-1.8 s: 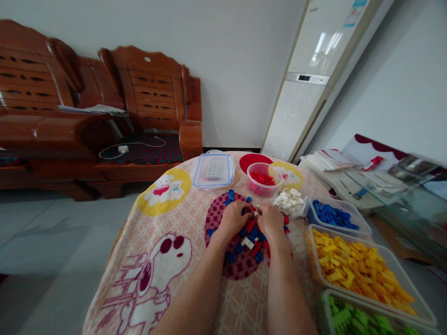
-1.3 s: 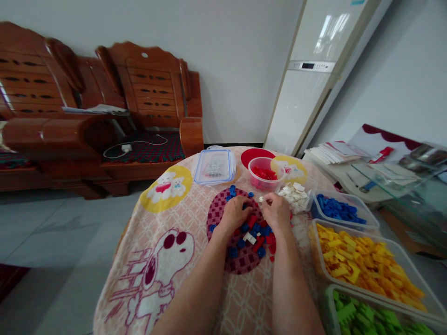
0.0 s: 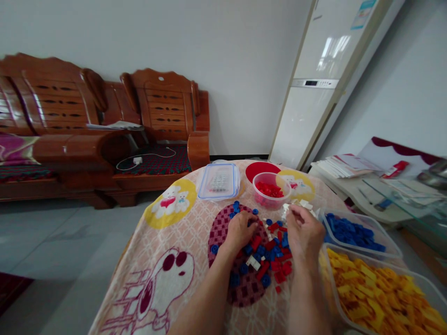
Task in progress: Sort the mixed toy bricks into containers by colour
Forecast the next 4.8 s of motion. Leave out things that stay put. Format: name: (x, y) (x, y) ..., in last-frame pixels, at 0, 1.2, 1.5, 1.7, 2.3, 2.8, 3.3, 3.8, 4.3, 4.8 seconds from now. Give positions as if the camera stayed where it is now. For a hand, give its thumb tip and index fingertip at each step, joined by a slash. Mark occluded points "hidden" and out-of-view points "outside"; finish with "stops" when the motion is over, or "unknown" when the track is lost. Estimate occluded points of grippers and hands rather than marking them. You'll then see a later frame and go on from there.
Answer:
right hand: (290, 213)/(288, 207) (298, 211)/(295, 206) (286, 218)/(280, 215) (284, 220)/(276, 216) (269, 221)/(266, 218) (273, 216)/(270, 216) (281, 214)/(277, 211) (269, 226)/(264, 225) (275, 215)/(273, 216) (285, 221)/(280, 222)

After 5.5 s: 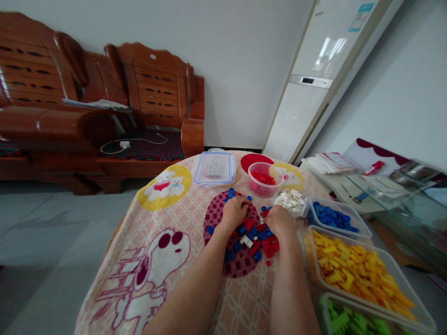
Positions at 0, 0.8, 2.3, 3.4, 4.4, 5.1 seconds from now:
left hand: (245, 206)/(251, 204) (245, 206)/(250, 204) (245, 206)/(250, 204) (255, 228)/(260, 212) (245, 208)/(255, 208) (244, 207)/(255, 207)
right hand: (268, 218)/(269, 217) (271, 220)/(267, 218) (264, 211)/(262, 215) (265, 219)/(265, 219) (259, 220)/(258, 223) (254, 216)/(254, 222)

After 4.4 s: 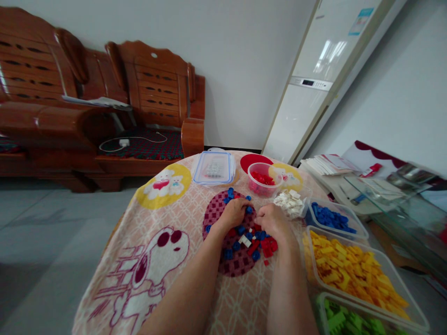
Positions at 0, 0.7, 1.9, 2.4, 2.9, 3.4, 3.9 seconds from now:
left hand: (244, 207)/(255, 208) (243, 207)/(254, 207) (241, 207)/(253, 205) (238, 200)/(246, 196) (237, 199)/(244, 197) stops
right hand: (258, 220)/(257, 223) (253, 216)/(253, 222) (257, 238)/(255, 236) (256, 234)/(256, 233) (264, 214)/(263, 219) (265, 211)/(265, 213) (248, 236)/(248, 229)

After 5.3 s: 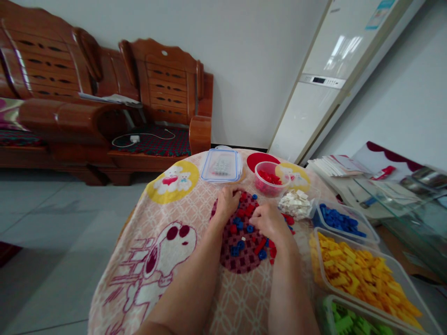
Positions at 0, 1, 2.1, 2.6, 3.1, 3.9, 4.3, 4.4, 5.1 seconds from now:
left hand: (239, 193)/(245, 191) (235, 191)/(241, 188) (283, 238)/(286, 240) (253, 209)/(258, 211) (243, 196)/(248, 195) (231, 193)/(235, 192) (233, 197)/(235, 193) (233, 197)/(235, 193) (236, 199)/(239, 193)
right hand: (254, 219)/(255, 223) (264, 207)/(260, 210) (313, 201)/(309, 198) (284, 216)/(283, 220) (287, 210)/(283, 215) (266, 210)/(265, 211) (271, 218)/(266, 218) (271, 215)/(266, 215) (318, 204)/(330, 203)

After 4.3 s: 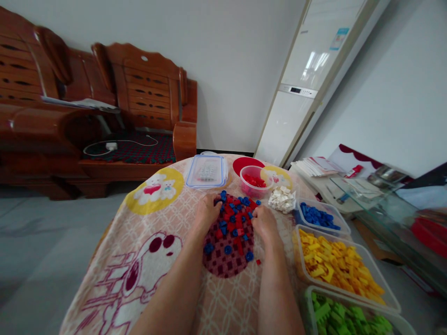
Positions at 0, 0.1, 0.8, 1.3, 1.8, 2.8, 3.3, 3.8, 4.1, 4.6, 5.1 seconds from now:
right hand: (257, 220)/(252, 220) (257, 217)/(252, 218) (297, 204)/(308, 202) (257, 210)/(255, 210) (256, 209)/(255, 209) (264, 202)/(261, 199) (254, 206)/(253, 203) (270, 198)/(266, 202) (301, 205)/(311, 199) (291, 202)/(294, 195) (320, 227)/(311, 218)

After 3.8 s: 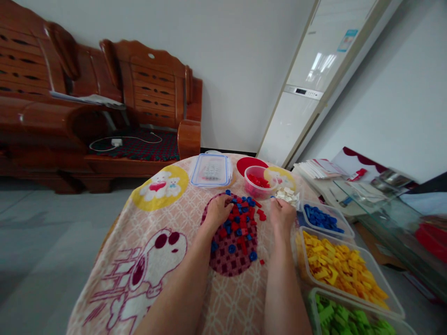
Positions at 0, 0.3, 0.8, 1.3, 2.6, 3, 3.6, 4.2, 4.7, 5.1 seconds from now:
right hand: (274, 199)/(270, 203) (306, 206)/(315, 201) (296, 204)/(298, 197) (327, 229)/(317, 220) (345, 233)/(342, 236) (309, 217)/(303, 214) (314, 218)/(309, 216) (309, 215)/(302, 208) (261, 214)/(256, 209) (254, 210)/(246, 201)

